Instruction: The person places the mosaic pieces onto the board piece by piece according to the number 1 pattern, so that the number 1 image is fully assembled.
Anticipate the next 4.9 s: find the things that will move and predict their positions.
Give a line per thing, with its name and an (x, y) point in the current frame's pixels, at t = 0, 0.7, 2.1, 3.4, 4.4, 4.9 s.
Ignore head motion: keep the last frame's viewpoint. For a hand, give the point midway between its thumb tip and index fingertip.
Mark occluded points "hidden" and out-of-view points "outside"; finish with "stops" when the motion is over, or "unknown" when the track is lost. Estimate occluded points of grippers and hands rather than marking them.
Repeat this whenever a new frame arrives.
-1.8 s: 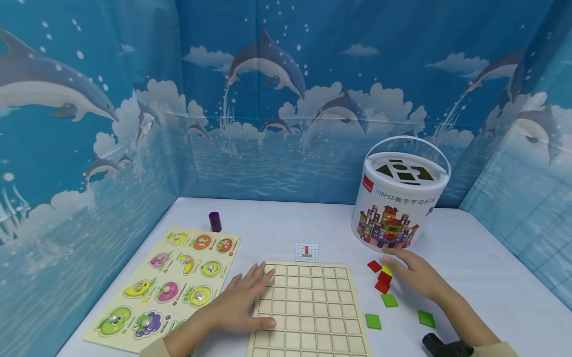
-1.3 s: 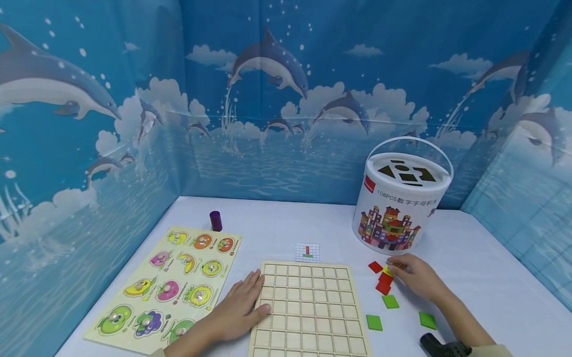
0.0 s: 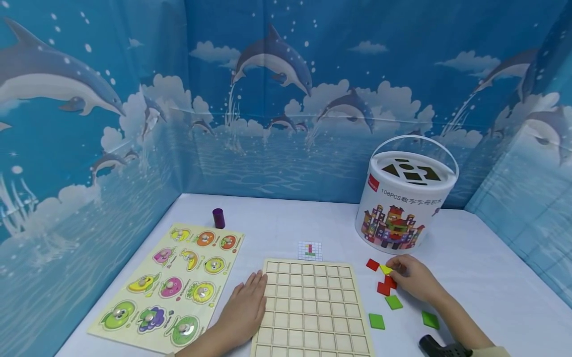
yellow triangular mosaic piece: (386, 269) (386, 267) (329, 260) (301, 267) (296, 282) (296, 282)
right hand: (397, 272) (393, 269) (338, 260) (309, 268) (302, 277) (302, 278)

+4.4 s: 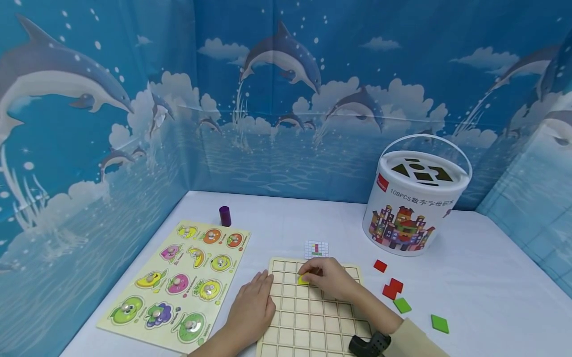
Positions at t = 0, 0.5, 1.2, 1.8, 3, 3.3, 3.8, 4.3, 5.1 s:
right hand: (308, 277) (308, 278) (308, 278) (309, 278) (361, 262) (375, 258) (385, 262) (387, 267) (388, 267)

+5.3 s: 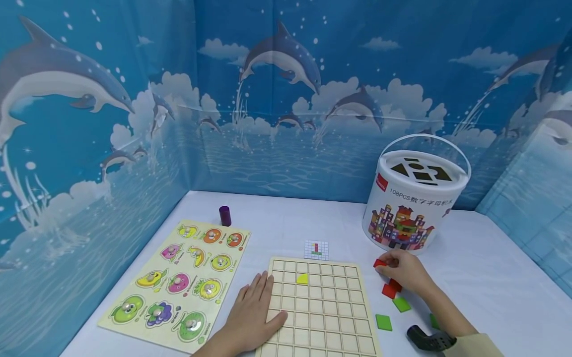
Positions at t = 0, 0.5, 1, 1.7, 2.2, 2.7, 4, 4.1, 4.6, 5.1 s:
red square mosaic piece: (380, 264) (376, 263) (366, 264) (345, 271) (330, 277) (318, 277) stops
right hand: (387, 266) (383, 265) (371, 265) (350, 272) (335, 277) (322, 278) (320, 280) (320, 280) (320, 280) (335, 281)

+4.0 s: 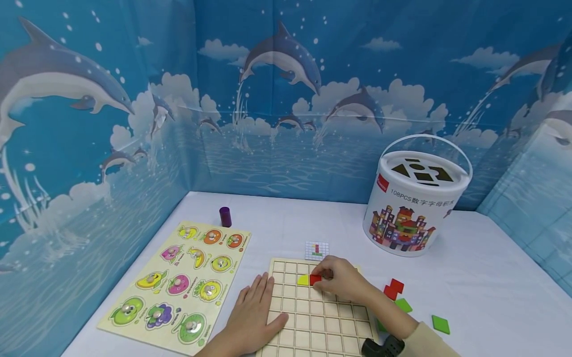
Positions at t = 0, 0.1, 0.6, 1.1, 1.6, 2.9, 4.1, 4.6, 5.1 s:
right hand: (321, 281) (321, 281) (321, 282) (335, 282) (353, 283) (398, 281) stops

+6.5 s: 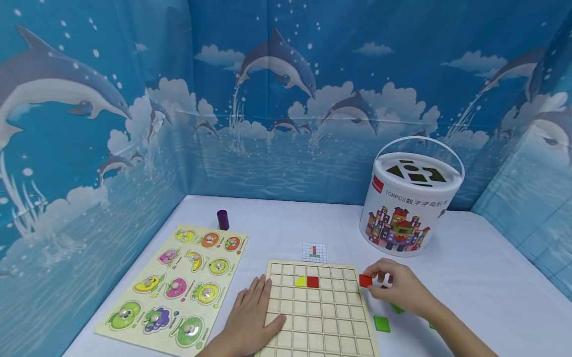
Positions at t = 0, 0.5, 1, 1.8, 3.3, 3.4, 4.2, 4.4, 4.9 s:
red square mosaic piece: (366, 281) (354, 283) (341, 288) (326, 297) (313, 294) stops
right hand: (372, 283) (361, 285) (349, 290) (332, 300) (320, 297) stops

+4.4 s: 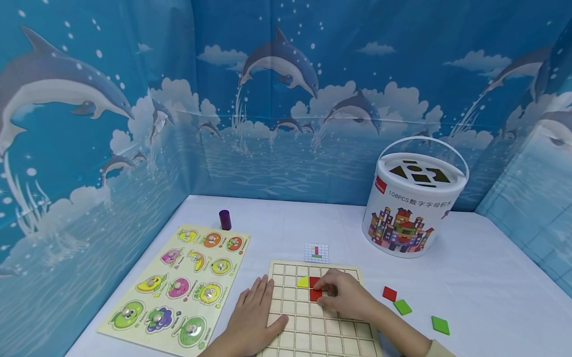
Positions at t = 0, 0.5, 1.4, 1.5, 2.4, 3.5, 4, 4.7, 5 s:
right hand: (323, 296) (325, 297) (346, 292) (350, 291) (372, 290) (394, 289) (394, 293) stops

